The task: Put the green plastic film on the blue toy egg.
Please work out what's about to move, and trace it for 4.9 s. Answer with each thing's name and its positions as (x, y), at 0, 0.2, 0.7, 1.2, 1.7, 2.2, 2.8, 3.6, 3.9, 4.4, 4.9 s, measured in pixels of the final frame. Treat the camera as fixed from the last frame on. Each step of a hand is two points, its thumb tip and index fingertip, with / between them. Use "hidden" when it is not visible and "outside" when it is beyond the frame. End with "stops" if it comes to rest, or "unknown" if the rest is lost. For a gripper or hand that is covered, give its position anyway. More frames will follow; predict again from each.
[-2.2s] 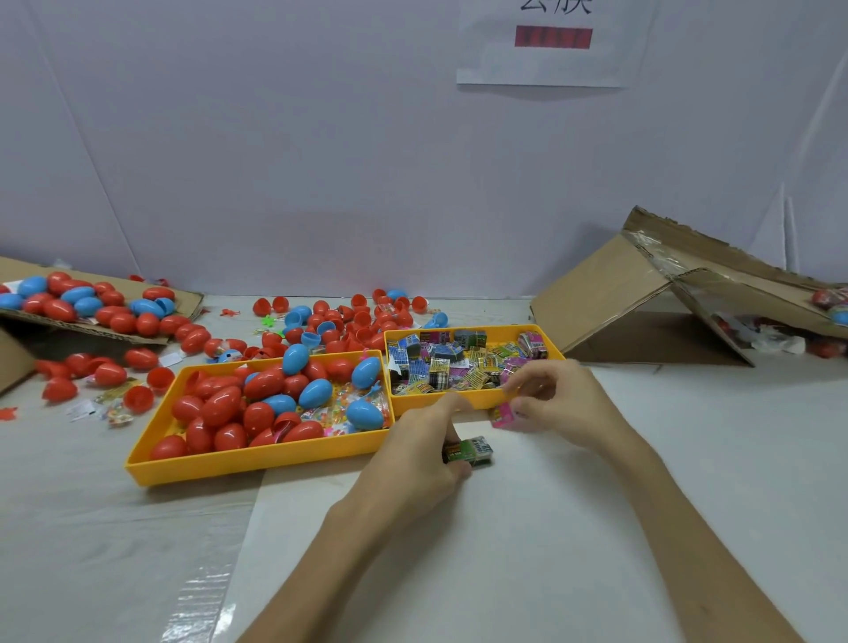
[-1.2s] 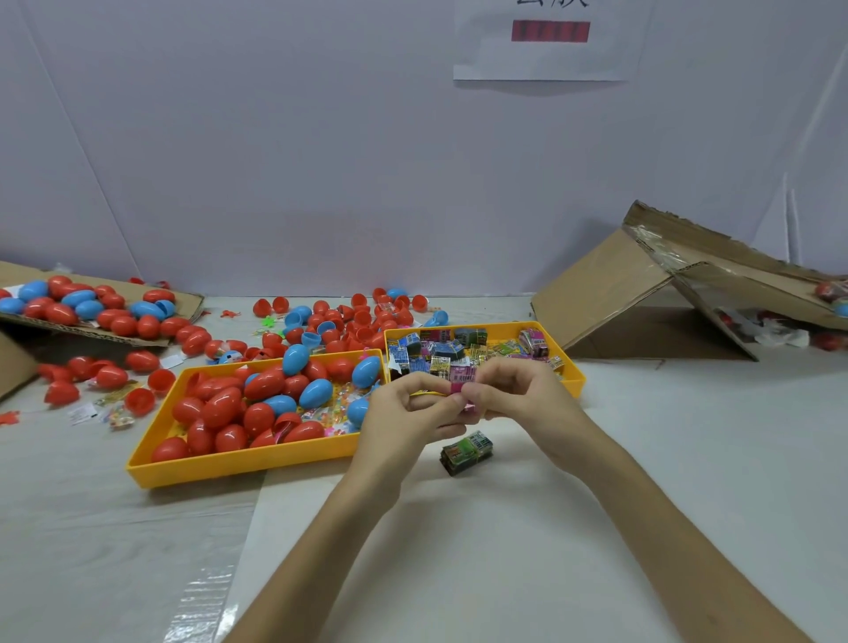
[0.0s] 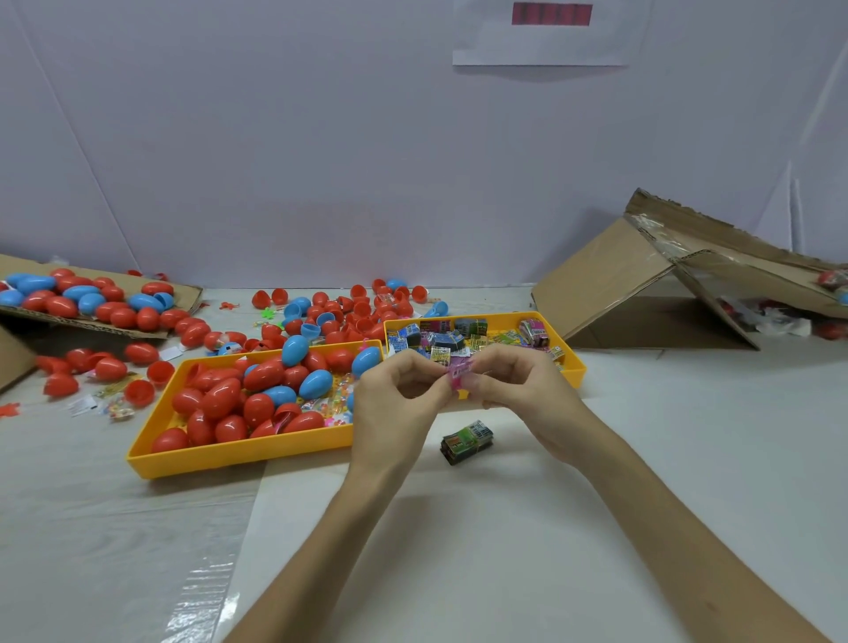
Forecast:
pink plastic film sleeve: (458, 373) (457, 372) (454, 386) (455, 384) (453, 389) (454, 387) (449, 356) (447, 355) (449, 356) (457, 362) (463, 365)
blue toy egg: (352, 402) (352, 402) (352, 402) (352, 402) (352, 402) hidden hidden (405, 349) (419, 359) (436, 368) (448, 373)
left hand: (457, 374)/(451, 376) (451, 372)/(445, 378) (459, 390)/(451, 392) (448, 385)/(446, 375) (455, 384)/(454, 373) (449, 377)/(443, 372) (389, 388)/(391, 376) (409, 348)/(411, 323) (425, 369)/(423, 336) (435, 373)/(433, 337) (446, 390)/(444, 354)
right hand: (458, 377)/(460, 373) (464, 378)/(462, 374) (463, 376)/(458, 377) (466, 377)/(460, 377) (464, 384)/(456, 388) (464, 379)/(448, 374) (473, 366)/(453, 346) (476, 363)/(452, 345) (474, 364)/(450, 345) (467, 369)/(460, 358) (471, 371)/(472, 360)

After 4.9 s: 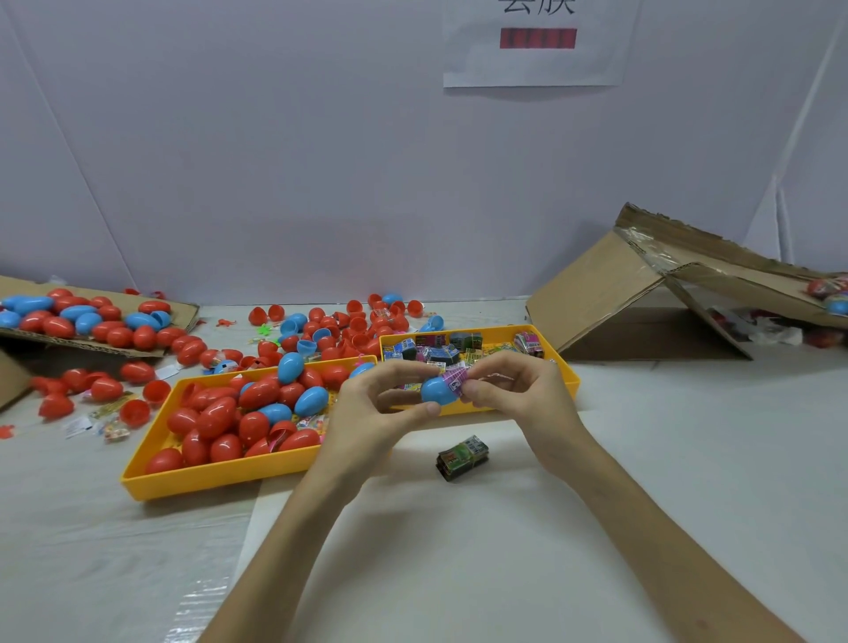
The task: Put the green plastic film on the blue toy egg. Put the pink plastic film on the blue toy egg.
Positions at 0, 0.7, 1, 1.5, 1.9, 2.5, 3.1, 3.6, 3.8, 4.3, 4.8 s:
pink plastic film sleeve: (457, 381) (451, 386) (455, 386) (454, 389) (452, 391) (452, 386) (432, 347) stops
blue toy egg: (441, 390) (437, 389) (435, 388) (434, 390) (434, 393) (433, 396) (430, 367) (437, 376) (437, 373) stops
left hand: (440, 405)/(437, 370) (443, 385)/(437, 370) (444, 390)/(437, 361) (445, 393)/(441, 367) (447, 395)/(444, 370) (449, 399)/(447, 376) (422, 369)/(424, 348) (417, 361)/(433, 354) (422, 367)/(438, 356) (427, 368)/(447, 359) (432, 367)/(452, 366)
right hand: (464, 386)/(466, 375) (458, 383)/(459, 389) (451, 400)/(472, 386) (458, 382)/(461, 375) (457, 385)/(455, 379) (451, 389)/(453, 366) (428, 398)/(450, 364) (445, 389)/(458, 368) (446, 387)/(457, 360) stops

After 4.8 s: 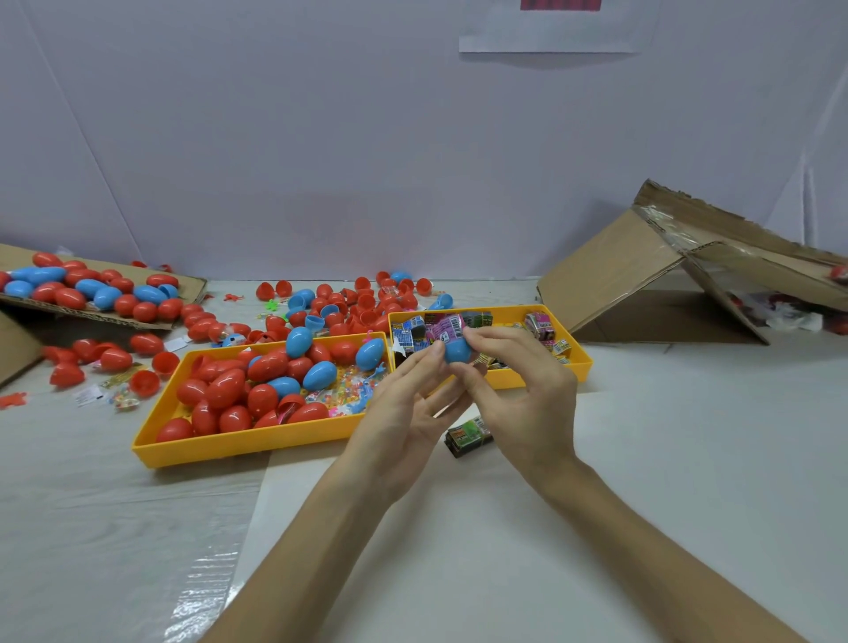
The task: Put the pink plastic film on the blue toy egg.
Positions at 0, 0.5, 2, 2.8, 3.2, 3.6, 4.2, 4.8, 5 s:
pink plastic film sleeve: (447, 329) (444, 331) (447, 356) (453, 347) (452, 346) (453, 351) (453, 352) (532, 319) (520, 322)
blue toy egg: (456, 346) (454, 347) (445, 356) (451, 347) (451, 346) (451, 351) (451, 353) (530, 316) (518, 319)
left hand: (444, 342)/(463, 343) (447, 345)/(470, 337) (439, 339)/(463, 346) (461, 358)/(453, 329) (459, 357)/(451, 327) (453, 354)/(455, 341) (458, 360)/(448, 336) (483, 443)/(491, 416) (471, 439)/(487, 422)
right hand: (461, 360)/(471, 334) (461, 361)/(469, 327) (467, 352)/(457, 335) (461, 353)/(465, 324) (460, 354)/(465, 326) (461, 362)/(465, 337) (462, 368)/(465, 345) (533, 321)/(531, 310) (530, 314)/(507, 321)

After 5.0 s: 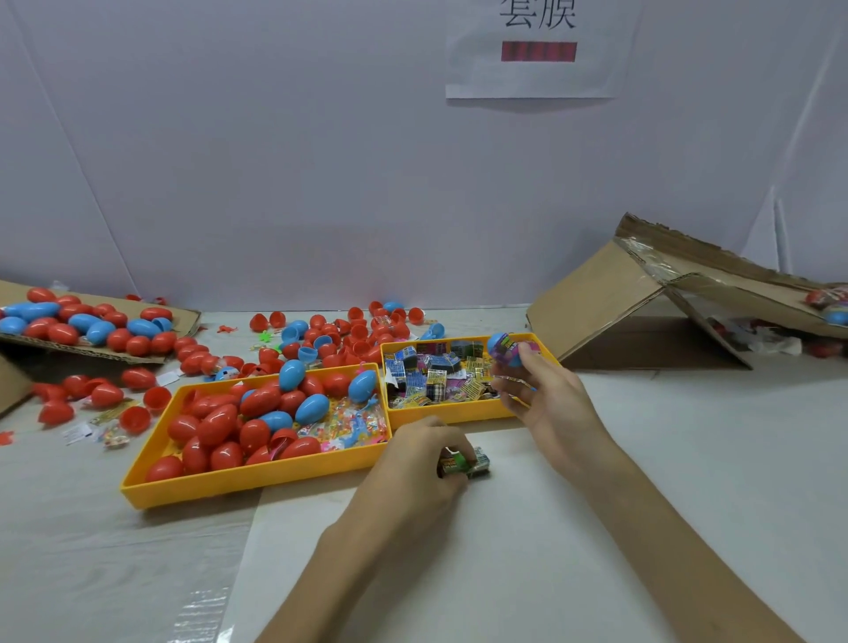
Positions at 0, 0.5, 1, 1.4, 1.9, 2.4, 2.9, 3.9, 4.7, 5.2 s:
green plastic film sleeve: (461, 461) (465, 461) (463, 460) (465, 461) (469, 459) (469, 459) (468, 460) (487, 444) (469, 460) (463, 437)
left hand: (463, 471)/(479, 453) (464, 469)/(478, 445) (466, 470)/(473, 406) (468, 470)/(473, 411) (465, 471)/(472, 428) (466, 472)/(473, 431) (468, 473)/(471, 431) (466, 473)/(469, 432) (480, 437)/(475, 431) (461, 425)/(456, 428)
right hand: (518, 345)/(496, 352) (634, 259)/(617, 261) (463, 437)/(486, 440) (465, 448)/(482, 455) (477, 441)/(484, 447) (470, 448)/(486, 458) (465, 451)/(481, 460) (497, 433)/(507, 442) (468, 441)/(475, 444) (455, 428)/(471, 432)

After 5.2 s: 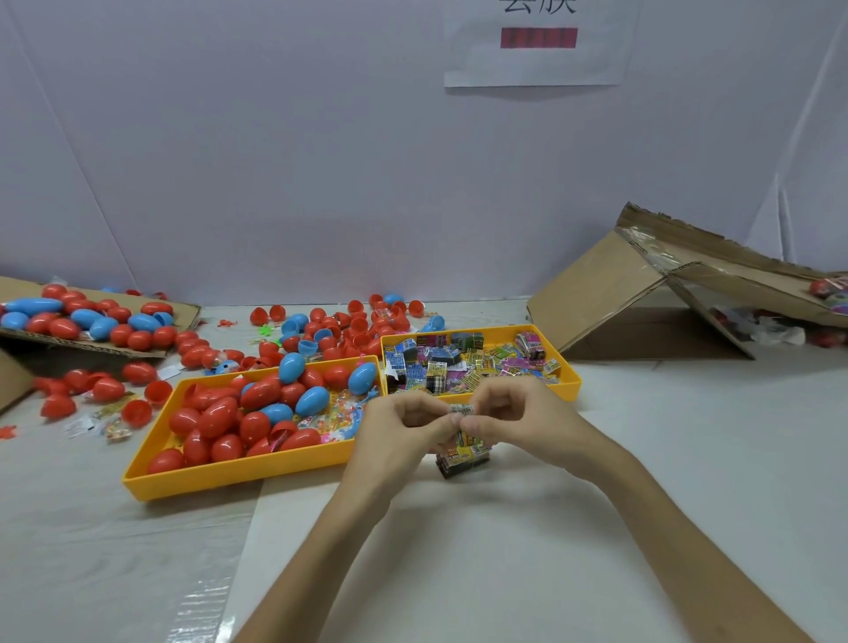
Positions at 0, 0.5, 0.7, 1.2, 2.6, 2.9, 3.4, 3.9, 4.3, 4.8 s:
blue toy egg: (362, 378) (362, 378) (362, 378) (362, 378) (362, 378) (362, 378) (362, 378) (361, 386) (354, 393) (396, 368)
green plastic film sleeve: (462, 428) (469, 407) (460, 406) (454, 400) (467, 412) (466, 398) (469, 403) (470, 406) (469, 407) (468, 393)
left hand: (461, 416)/(456, 419) (462, 407)/(459, 395) (448, 399)/(452, 389) (438, 405)/(447, 396) (443, 403)/(455, 393) (423, 392)/(447, 382) (382, 385)/(379, 370) (379, 390)/(373, 375) (370, 387)/(363, 374) (392, 373)/(389, 358)
right hand: (455, 419)/(471, 423) (470, 403)/(471, 409) (461, 421)/(470, 418) (462, 401)/(460, 407) (464, 396)/(464, 406) (469, 392)/(470, 398) (462, 396)/(470, 401) (468, 394)/(468, 400) (467, 395)/(468, 403) (473, 387)/(474, 394)

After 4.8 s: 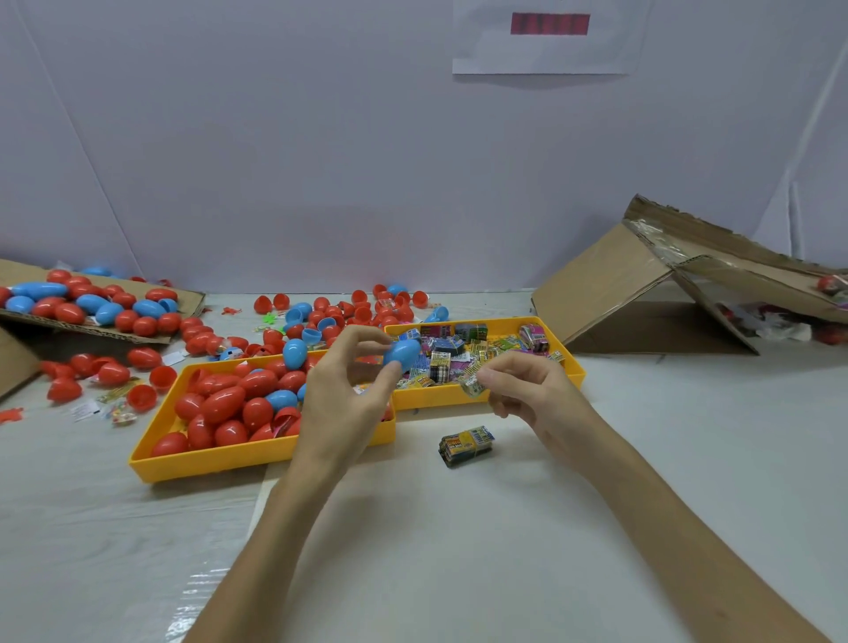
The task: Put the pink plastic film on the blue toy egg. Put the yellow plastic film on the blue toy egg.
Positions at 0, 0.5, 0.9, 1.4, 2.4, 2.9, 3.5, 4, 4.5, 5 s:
blue toy egg: (401, 355) (458, 382) (461, 389) (457, 386) (456, 388) (456, 391) (454, 396) (454, 396) (452, 385) (451, 372)
green plastic film sleeve: (473, 382) (486, 369) (480, 370) (475, 370) (466, 382) (466, 383) (464, 385) (465, 387) (459, 369) (443, 353)
left hand: (397, 361)/(393, 346) (438, 380)/(452, 362) (444, 386)/(464, 360) (447, 381)/(462, 361) (442, 377)/(453, 365) (445, 379)/(454, 367) (449, 383)/(458, 370) (443, 382)/(457, 374) (441, 372)/(450, 362) (442, 370)/(437, 364)
right hand: (478, 376)/(479, 384) (488, 363)/(485, 369) (482, 363)/(478, 371) (489, 364)/(484, 366) (472, 375)/(472, 368) (477, 375)/(472, 370) (478, 374)/(471, 370) (476, 378)/(470, 373) (463, 371)/(494, 371) (446, 388)/(459, 358)

